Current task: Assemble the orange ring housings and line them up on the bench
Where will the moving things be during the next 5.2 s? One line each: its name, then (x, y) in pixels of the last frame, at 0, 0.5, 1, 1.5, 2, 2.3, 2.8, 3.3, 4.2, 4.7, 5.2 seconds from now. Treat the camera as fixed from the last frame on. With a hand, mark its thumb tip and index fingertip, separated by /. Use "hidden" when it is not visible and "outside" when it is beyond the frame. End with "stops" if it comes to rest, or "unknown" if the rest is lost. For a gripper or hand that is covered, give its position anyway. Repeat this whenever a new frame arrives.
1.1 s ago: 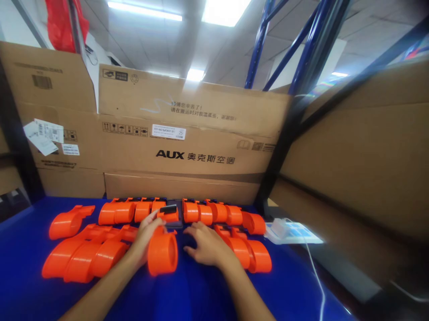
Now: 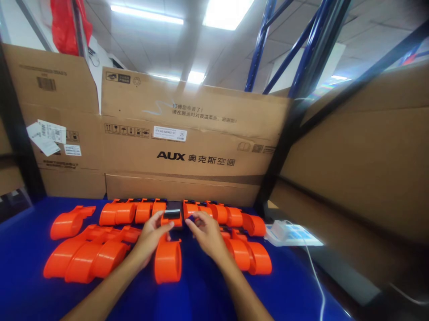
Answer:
orange ring housing: (168, 255) (169, 258) (170, 258) (170, 258) (170, 259) (169, 260) (169, 259) (174, 268) (160, 248) (167, 250) (175, 251)
small blue side cap: (192, 218) (191, 215) (189, 219) (184, 223) (183, 224) (182, 225) (181, 225) (179, 226) (160, 208) (163, 211) (166, 213)
left hand: (175, 222)/(172, 212) (176, 222)/(173, 214) (176, 222)/(173, 215) (175, 221)/(172, 214) (176, 223)/(173, 215) (176, 222)/(174, 215) (176, 221)/(169, 206) (183, 231)/(184, 218) (159, 206)/(167, 213) unknown
right hand: (187, 222)/(188, 221) (194, 214)/(195, 213) (187, 219)/(192, 219) (185, 225)/(186, 229) (184, 227)/(187, 231) (183, 226)/(187, 232) (189, 221)/(191, 225) (184, 223)/(187, 218) (174, 250)/(182, 271) (178, 249)/(186, 234) (188, 244)/(184, 230)

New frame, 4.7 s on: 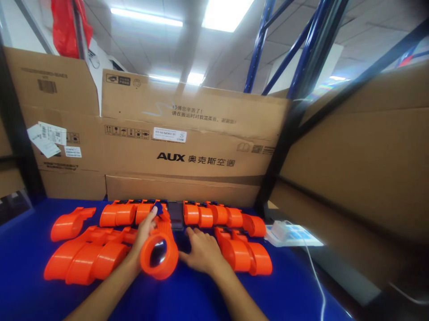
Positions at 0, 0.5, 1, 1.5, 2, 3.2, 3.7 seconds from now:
orange ring housing: (168, 250) (175, 251) (183, 253) (178, 253) (186, 243) (166, 218) (163, 222)
small blue side cap: (163, 211) (167, 214) (170, 217) (166, 216) (169, 218) hidden hidden
right hand: (179, 249)/(186, 234) (188, 244)/(184, 231) (187, 229)/(188, 233) (187, 221)/(184, 224) (186, 225)/(186, 214) (178, 238)/(180, 213) (177, 241)/(175, 217)

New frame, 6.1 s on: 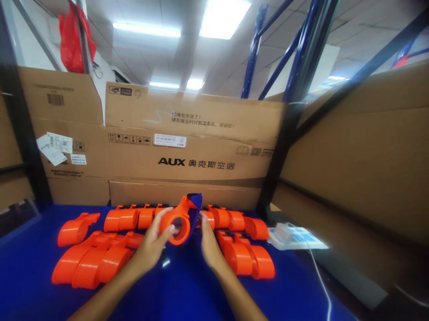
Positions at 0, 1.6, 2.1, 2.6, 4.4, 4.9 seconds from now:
orange ring housing: (178, 223) (97, 218) stops
orange ring housing: (75, 230) (75, 230) (69, 234) (66, 214) hidden (159, 236)
right hand: (205, 216)/(195, 207) (205, 218)/(192, 211) (204, 218)/(190, 215) (203, 218)/(188, 218) (185, 251)/(182, 252) (185, 253)/(180, 250)

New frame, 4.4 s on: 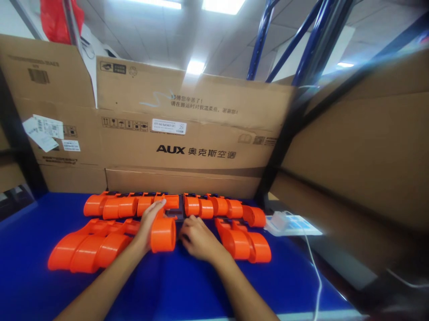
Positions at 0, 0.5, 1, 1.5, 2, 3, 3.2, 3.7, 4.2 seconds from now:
orange ring housing: hidden (157, 223) (157, 225) (158, 227) (158, 228) (170, 244) (171, 245) (171, 242) (174, 239)
thin metal blade: hidden hidden (172, 244) (169, 249) (169, 249) (194, 204) (195, 204) (193, 203) (187, 199)
right hand: (183, 237)/(181, 238) (184, 238)/(178, 236) (178, 236)/(176, 235) (184, 224)/(181, 223) (183, 225)/(181, 225) (199, 203)/(199, 203) (199, 202)/(199, 203) (197, 205)/(197, 205) (198, 204)/(195, 202)

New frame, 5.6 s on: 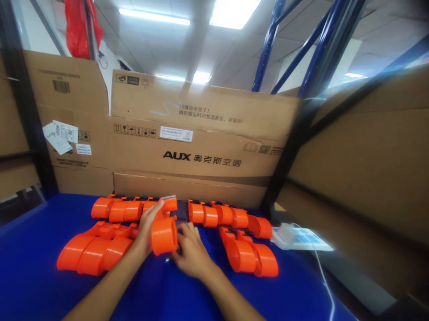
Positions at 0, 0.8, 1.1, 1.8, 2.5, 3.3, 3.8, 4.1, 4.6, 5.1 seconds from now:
orange ring housing: (164, 231) (179, 253) (180, 254) (175, 247) (171, 241) (171, 242) (167, 239) (173, 246) (174, 250) (176, 256)
black plastic clip: hidden (188, 214) (186, 214) (183, 211) (179, 207) (179, 208) (175, 206) (177, 209) (176, 211) (180, 215)
small blue side cap: hidden hidden hidden hidden hidden hidden hidden hidden (198, 225) (203, 217)
left hand: (163, 201)/(166, 207) (184, 219)/(184, 214) (183, 219)/(184, 214) unknown
right hand: (172, 247)/(169, 239) (194, 219)/(192, 209) (193, 220)/(191, 210) (192, 230)/(193, 237) (201, 236)/(195, 233) (190, 239)/(193, 234) (191, 240)/(187, 238) (189, 235)/(190, 238) (193, 222)/(192, 226) (198, 217)/(199, 213)

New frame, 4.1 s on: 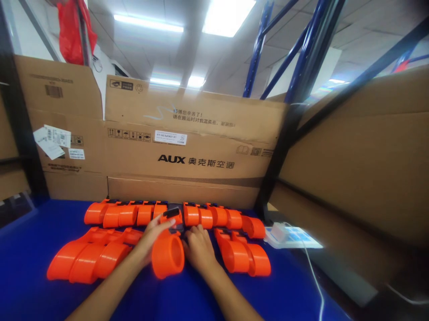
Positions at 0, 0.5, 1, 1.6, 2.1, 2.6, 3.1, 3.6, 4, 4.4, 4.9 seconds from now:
orange ring housing: (168, 250) (169, 253) (171, 259) (173, 260) (172, 263) (172, 260) (173, 260) (173, 260) (170, 265) (171, 267) (160, 248)
black plastic clip: (172, 212) (171, 214) (175, 218) (176, 218) (178, 220) (176, 217) (177, 218) (176, 218) (180, 220) hidden hidden
small blue side cap: hidden (193, 227) (197, 219) (189, 229) (188, 230) (187, 231) (187, 226) (184, 225) (188, 226) (185, 225) (162, 209)
left hand: (176, 219)/(173, 216) (175, 218)/(173, 213) (180, 224)/(177, 218) (180, 224)/(179, 217) (181, 227)/(179, 219) (180, 224)/(178, 217) (180, 225)/(178, 218) (180, 224)/(178, 217) (182, 229)/(180, 211) (183, 228)/(187, 221) (161, 208)/(173, 208)
right hand: (184, 238)/(186, 240) (188, 225)/(187, 228) (192, 219)/(194, 215) (185, 225)/(193, 231) (186, 227)/(194, 238) (187, 230)/(189, 236) (189, 230)/(191, 236) (187, 231)/(187, 234) (194, 219)/(189, 215) (186, 224)/(186, 221) (188, 222)/(181, 228)

